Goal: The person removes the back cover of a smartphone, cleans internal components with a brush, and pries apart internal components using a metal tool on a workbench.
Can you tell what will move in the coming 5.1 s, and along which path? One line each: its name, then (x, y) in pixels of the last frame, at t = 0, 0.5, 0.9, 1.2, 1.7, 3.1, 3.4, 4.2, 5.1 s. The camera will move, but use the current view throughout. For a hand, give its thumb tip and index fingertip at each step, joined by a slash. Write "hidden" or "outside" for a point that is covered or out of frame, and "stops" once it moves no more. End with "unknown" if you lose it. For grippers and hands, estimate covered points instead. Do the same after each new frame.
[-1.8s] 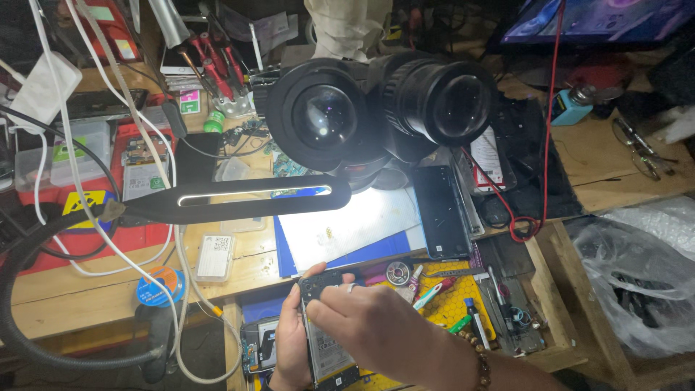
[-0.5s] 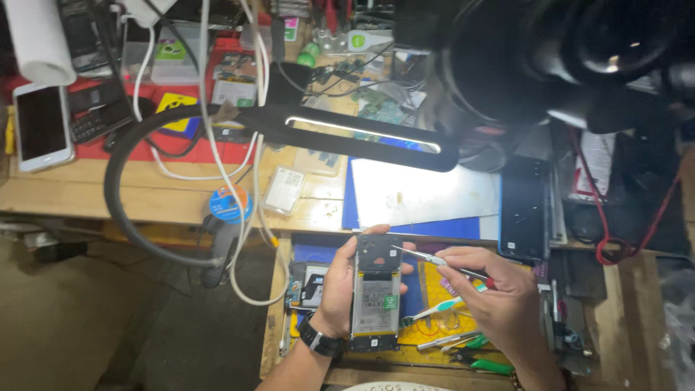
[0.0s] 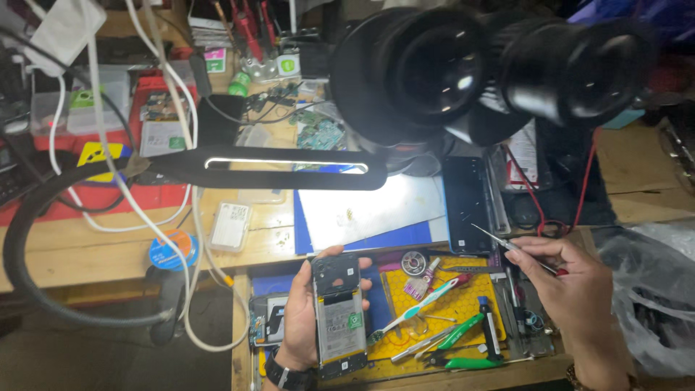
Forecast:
red and silver precision screwdriver: (519, 252) (523, 244) (512, 243) (504, 242) (498, 227) (317, 294) (317, 293) hidden hidden
black motherboard cover plate: (336, 273) (337, 273) (337, 273) (336, 274) (337, 274) (331, 262) (331, 264) (319, 261) (322, 263)
left hand: (306, 262)/(343, 246) (308, 264)/(345, 247) (309, 265)/(344, 249) (310, 267)/(343, 250) (312, 268)/(345, 247) (303, 261)/(341, 242) (303, 260)/(342, 242) (289, 263)/(344, 246) (289, 264)/(342, 246)
right hand: (518, 252)/(523, 247) (516, 248)/(513, 227) (500, 247)/(484, 216) (493, 244)/(482, 216) (500, 237)/(492, 219) (331, 310)/(330, 287) (332, 308)/(328, 289) (319, 307)/(316, 298) (339, 315)/(315, 293)

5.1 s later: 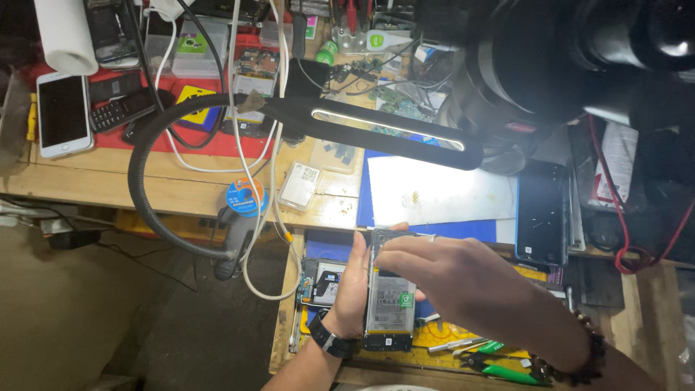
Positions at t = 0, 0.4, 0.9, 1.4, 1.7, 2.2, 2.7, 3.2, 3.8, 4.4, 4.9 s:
red and silver precision screwdriver: hidden hidden (391, 265) (397, 267) (449, 277) (603, 269) (549, 277) (481, 287) (429, 281) (414, 273) hidden
black motherboard cover plate: (386, 238) (393, 244) (395, 243) (396, 245) (395, 248) stops
left hand: (354, 232)/(408, 226) (357, 234)/(408, 228) (359, 236)/(408, 227) (361, 236)/(408, 227) (359, 232)/(408, 226) (361, 235)/(409, 228) (361, 235)/(409, 229) (368, 234)/(410, 226) stops
right hand: (408, 288)/(389, 261) (402, 293)/(390, 262) (408, 291)/(398, 262) (414, 292)/(411, 271) (454, 288)/(456, 277) (592, 269)/(590, 245) (579, 269)/(568, 233) (502, 304)/(498, 285) (437, 305)/(438, 291) (414, 294)/(423, 282) (423, 297)/(424, 282)

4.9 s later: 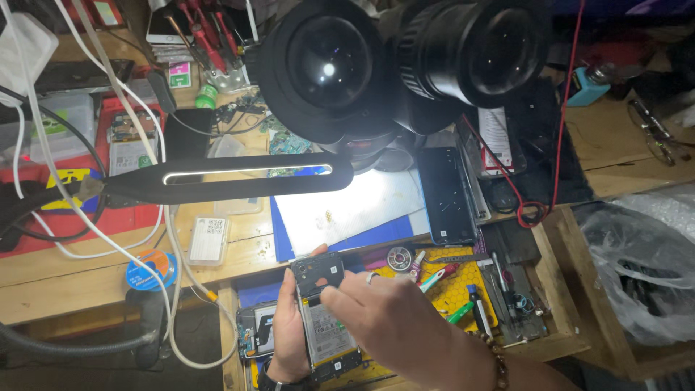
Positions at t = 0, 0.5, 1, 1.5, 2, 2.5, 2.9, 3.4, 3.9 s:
red and silver precision screwdriver: hidden hidden hidden (329, 295) (383, 282) (496, 233) (484, 244) (467, 261) (368, 289)
right hand: (333, 317)/(329, 303) (339, 315)/(325, 288) (340, 314)/(324, 288) (341, 310)/(327, 289) (391, 289)/(392, 277) (497, 238)/(493, 224) (482, 241)/(468, 218) (467, 269)/(464, 249) (381, 311)/(371, 291)

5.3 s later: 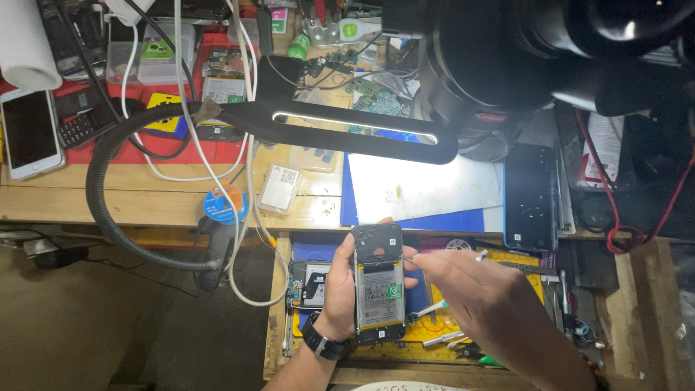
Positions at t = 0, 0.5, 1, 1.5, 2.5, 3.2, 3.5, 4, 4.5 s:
red and silver precision screwdriver: (414, 258) (411, 260) (409, 260) (424, 266) hidden (456, 235) (442, 226) hidden hidden
right hand: (432, 288)/(420, 257) (429, 290)/(419, 258) (427, 290)/(419, 258) (438, 287)/(434, 267) (446, 257)/(439, 225) (445, 238)/(446, 222) (427, 218)/(434, 215) (543, 216)/(548, 215) (557, 244)/(553, 257)

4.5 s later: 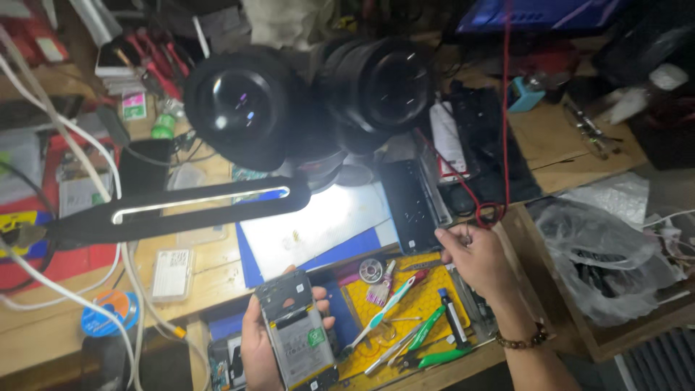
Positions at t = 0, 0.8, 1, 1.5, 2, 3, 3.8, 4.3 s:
red and silver precision screwdriver: hidden (656, 216) (651, 194) (558, 224) (448, 259) (326, 265) (320, 291) (317, 309)
black phone back cover with blue edge: (412, 206) (567, 169) (581, 158) (553, 149) (545, 153) stops
right hand: (439, 233)/(442, 245) (606, 208)/(601, 213) (610, 190)/(611, 206) (578, 166)/(586, 181) (428, 252)/(430, 242) (310, 264)/(303, 250) (352, 248)/(350, 236) (306, 308)/(292, 282)

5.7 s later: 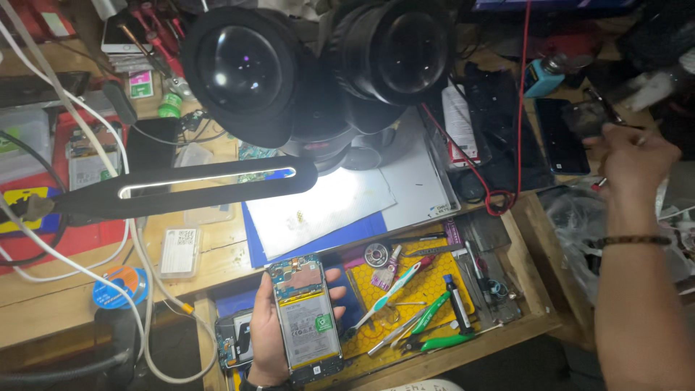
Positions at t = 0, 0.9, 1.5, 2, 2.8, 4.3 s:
red and silver precision screwdriver: (614, 168) (418, 271) stops
left hand: (266, 275)/(318, 263) (263, 279)/(315, 265) (263, 276)/(314, 262) (266, 274)/(317, 262) (258, 273)/(310, 262) (257, 273)/(303, 262)
right hand: (607, 126)/(602, 130) (436, 297)/(422, 274) (404, 325)/(391, 321) (397, 312)/(388, 301) (311, 292)/(310, 279) (296, 296)/(291, 286)

